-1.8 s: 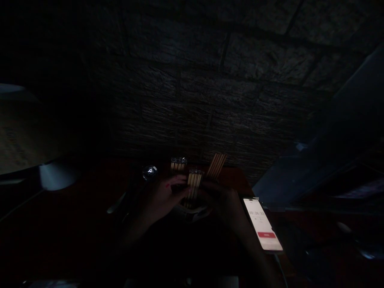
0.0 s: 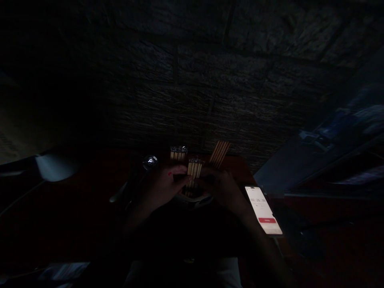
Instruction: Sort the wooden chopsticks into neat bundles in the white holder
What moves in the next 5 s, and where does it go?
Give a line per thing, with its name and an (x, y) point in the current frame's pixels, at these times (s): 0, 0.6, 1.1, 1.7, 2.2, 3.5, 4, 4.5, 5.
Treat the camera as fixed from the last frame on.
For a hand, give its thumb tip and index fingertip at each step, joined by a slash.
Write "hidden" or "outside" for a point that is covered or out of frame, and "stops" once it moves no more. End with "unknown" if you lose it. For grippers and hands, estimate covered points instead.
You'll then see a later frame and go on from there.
bundle of metal-capped wooden chopsticks: (178, 158) (178, 158) (178, 158) (178, 158) (168, 162) (171, 163) stops
left hand: (191, 176)/(193, 173) (193, 175)/(194, 169) (193, 174)/(196, 169) (169, 165)/(168, 162) (164, 148)/(168, 142) (172, 155)/(176, 150) (174, 156)/(177, 152) (174, 156)/(177, 152) (176, 158)/(178, 153)
right hand: (198, 181)/(194, 177) (199, 181)/(194, 176) (198, 182)/(193, 177) (210, 183)/(204, 174) (173, 145)/(167, 147) (176, 150)/(173, 150) (178, 154)/(174, 152) stops

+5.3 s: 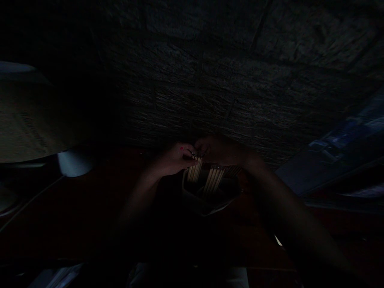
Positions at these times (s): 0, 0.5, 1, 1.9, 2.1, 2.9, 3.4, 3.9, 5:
right hand: (200, 160)/(195, 156) (201, 159)/(195, 157) (201, 160)/(195, 156) (200, 159)/(193, 153) (199, 160)/(193, 154) (200, 160)/(193, 152) (200, 160)/(194, 154) (201, 161)/(194, 154) (205, 159)/(195, 147)

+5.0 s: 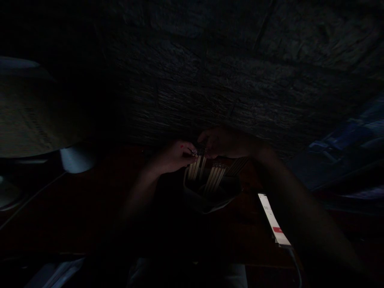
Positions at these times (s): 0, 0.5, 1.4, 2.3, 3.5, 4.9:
right hand: (207, 156)/(197, 145) (206, 158)/(199, 148) (207, 156)/(200, 147) (210, 155)/(201, 144) (207, 161)/(201, 152) (209, 156)/(202, 148)

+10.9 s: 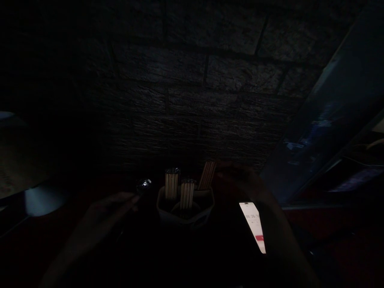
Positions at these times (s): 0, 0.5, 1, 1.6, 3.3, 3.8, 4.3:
left hand: (141, 194)/(142, 195) (189, 165)/(188, 159) (141, 211)/(143, 209) (140, 231)/(141, 221) (143, 250)/(143, 235) (146, 228)/(146, 219) (147, 228)/(147, 218)
right hand: (220, 175)/(217, 167) (221, 165)/(217, 155) (234, 167)/(232, 166) (201, 194)/(197, 177) (200, 190)/(198, 186) (201, 191)/(198, 184) (210, 187)/(207, 179)

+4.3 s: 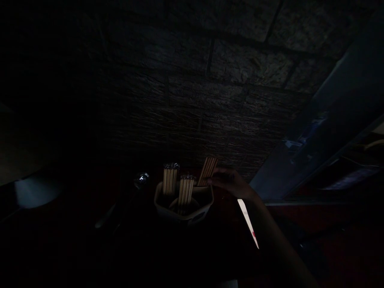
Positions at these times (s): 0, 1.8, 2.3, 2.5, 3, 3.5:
large steel ladle: hidden (102, 217) (100, 207) (100, 204) (86, 216) (88, 236)
left hand: (144, 224)/(144, 213) (129, 182)/(126, 178) unknown

